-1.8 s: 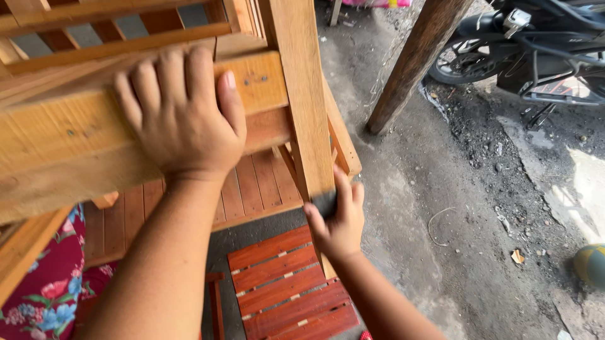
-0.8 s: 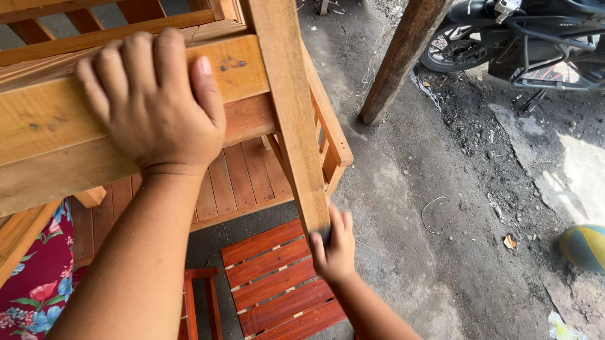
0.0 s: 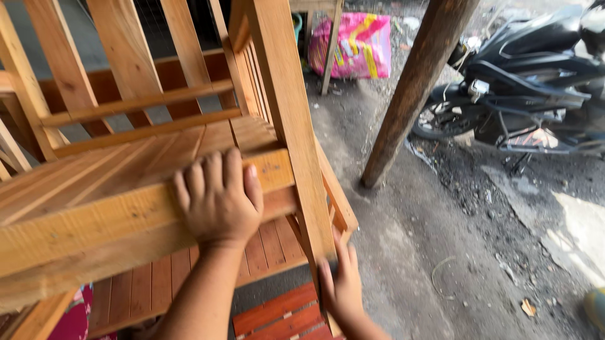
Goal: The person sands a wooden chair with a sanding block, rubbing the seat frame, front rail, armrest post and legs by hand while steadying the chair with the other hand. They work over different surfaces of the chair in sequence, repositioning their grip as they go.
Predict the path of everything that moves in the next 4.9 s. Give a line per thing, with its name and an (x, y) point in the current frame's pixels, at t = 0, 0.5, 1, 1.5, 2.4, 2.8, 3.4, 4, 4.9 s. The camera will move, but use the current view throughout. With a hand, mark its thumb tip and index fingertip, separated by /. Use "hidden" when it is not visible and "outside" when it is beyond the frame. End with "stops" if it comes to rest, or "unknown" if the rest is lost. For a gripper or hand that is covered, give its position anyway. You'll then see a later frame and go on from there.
dark gray and yellow sanding block: (330, 271) (299, 132) (302, 154) (307, 196) (312, 205) (311, 199) (322, 211) (325, 187) (331, 298)
left hand: (249, 165)/(231, 152) (253, 172)/(235, 157) (249, 175)/(233, 162) (249, 174)/(233, 161) (251, 172)/(234, 157) (253, 171)/(235, 156) (259, 166)/(241, 153) (262, 164)/(244, 152) outside/(320, 278)
right hand: (322, 261)/(334, 228) (287, 127)/(315, 92) (289, 148)/(312, 112) (295, 202)/(318, 162) (296, 208)/(327, 168) (296, 202)/(329, 161) (305, 204)/(333, 167) (308, 189)/(340, 156) (355, 258)/(326, 264)

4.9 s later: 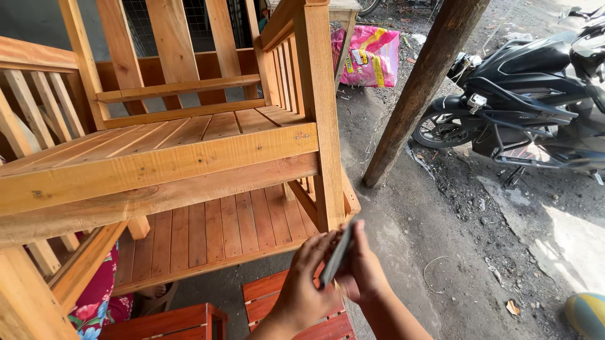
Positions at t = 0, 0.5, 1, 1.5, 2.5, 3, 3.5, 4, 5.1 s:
dark gray and yellow sanding block: (337, 255) (271, 166) (296, 195) (296, 194) (325, 198) (354, 164) hidden hidden (320, 150)
left hand: (347, 285)/(331, 234) (294, 192)/(290, 159) (309, 208)/(313, 179) (312, 203)/(306, 172) (325, 210)/(322, 204) (286, 110)/(281, 109) (273, 131)/(265, 137) (269, 131)/(264, 135) (271, 126)/(269, 135)
right hand: (358, 227)/(333, 233) (348, 183)/(344, 173) (330, 165)/(323, 150) (328, 166)/(324, 151) (347, 218)/(348, 185) (348, 158)/(346, 148) (305, 108)/(302, 84) (294, 137)/(305, 103) (317, 146)/(308, 125)

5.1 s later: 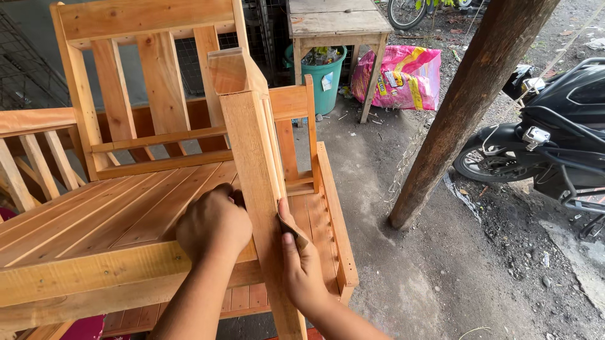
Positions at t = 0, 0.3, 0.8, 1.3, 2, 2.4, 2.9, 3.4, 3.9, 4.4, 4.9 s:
dark gray and yellow sanding block: (289, 231) (274, 118) (280, 134) (276, 141) (283, 151) (285, 149) (280, 139) (274, 128) (277, 155) (286, 188) (264, 167)
left hand: (236, 198)/(237, 205) (240, 194)/(238, 201) (242, 194)/(241, 199) (235, 197)/(235, 205) (231, 198)/(208, 173) (229, 201)/(213, 173) (228, 201)/(216, 178) (222, 201)/(218, 182) (225, 198)/(221, 182) (229, 198)/(225, 183) (233, 196)/(228, 183)
right hand: (285, 227)/(279, 199) (271, 126)/(267, 103) (276, 141)/(271, 118) (271, 144)/(266, 131) (273, 141)/(260, 140) (276, 140)/(261, 138) (273, 133)/(256, 132) (275, 133)/(258, 127) (276, 151)/(268, 133) (279, 181)/(274, 153) (271, 189)/(263, 155)

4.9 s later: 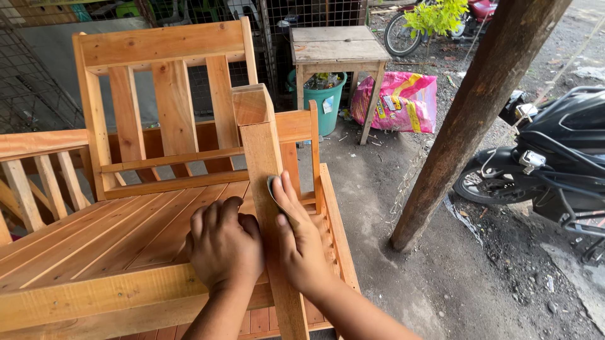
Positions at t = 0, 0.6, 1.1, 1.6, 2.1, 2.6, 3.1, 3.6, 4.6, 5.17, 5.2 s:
dark gray and yellow sanding block: (274, 191) (265, 147) (282, 234) (303, 251) (301, 258) (295, 229) (289, 245) (296, 261) (303, 290) (304, 298) (306, 302)
left hand: (242, 218)/(237, 205) (246, 216)/(242, 211) (243, 215)/(242, 212) (240, 215)/(240, 212) (235, 214)/(235, 211) (232, 212)/(233, 212) (228, 212)/(230, 212) (231, 211)/(232, 212) stops
right hand: (280, 212)/(274, 178) (277, 182)/(271, 147) (278, 252)/(288, 210) (299, 262)/(295, 238) (299, 263)/(293, 249) (293, 244)/(288, 244) (290, 241)/(288, 252) (293, 253)/(288, 258) (297, 276)/(290, 275) (298, 281)/(291, 275) (299, 294)/(291, 290)

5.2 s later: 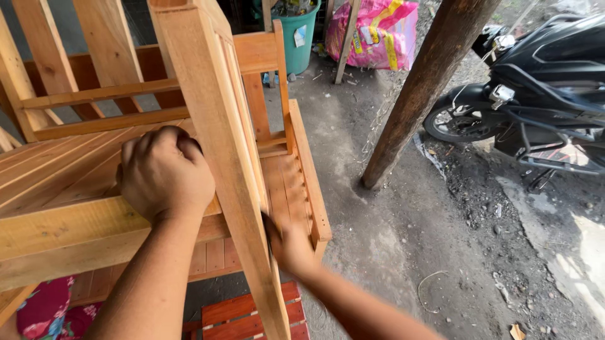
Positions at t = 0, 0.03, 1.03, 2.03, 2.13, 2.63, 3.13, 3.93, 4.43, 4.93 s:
dark gray and yellow sanding block: (271, 231) (274, 235) (262, 216) (253, 151) (254, 177) (258, 179) (253, 117) (298, 222) (301, 293) (299, 318)
left hand: (179, 139)/(182, 140) (179, 139)/(182, 140) (178, 141)/(180, 144) (184, 143)/(184, 146) (183, 145)/(185, 147) (188, 148)/(190, 146) (193, 142)/(195, 145) (254, 272)/(221, 234) (255, 247)/(255, 228) (237, 253)/(244, 244)
right hand: (265, 216)/(258, 211) (266, 227)/(259, 225) (261, 225)/(255, 195) (250, 168)/(245, 147) (251, 182)/(245, 157) (249, 180)/(246, 154) (249, 126)/(244, 110) (294, 241)/(289, 236) (293, 301)/(288, 293) (296, 312)/(290, 300)

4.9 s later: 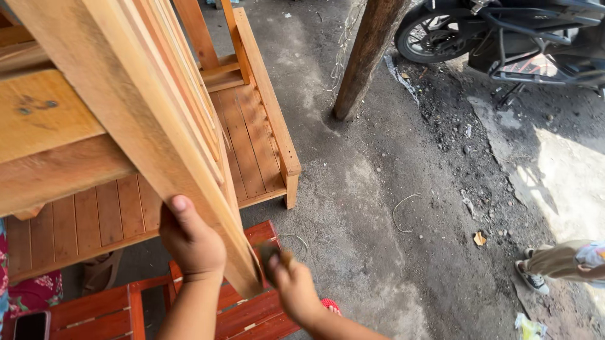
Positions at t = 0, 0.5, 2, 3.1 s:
dark gray and yellow sanding block: (271, 259) (220, 193) (243, 240) (253, 228)
left hand: (176, 199)/(191, 188) (162, 208)/(176, 198) (158, 209)/(176, 206) (164, 202)/(175, 184)
right hand: (267, 253)/(260, 243) (221, 200)/(225, 173) (236, 241)/(226, 214) (242, 228)/(237, 239)

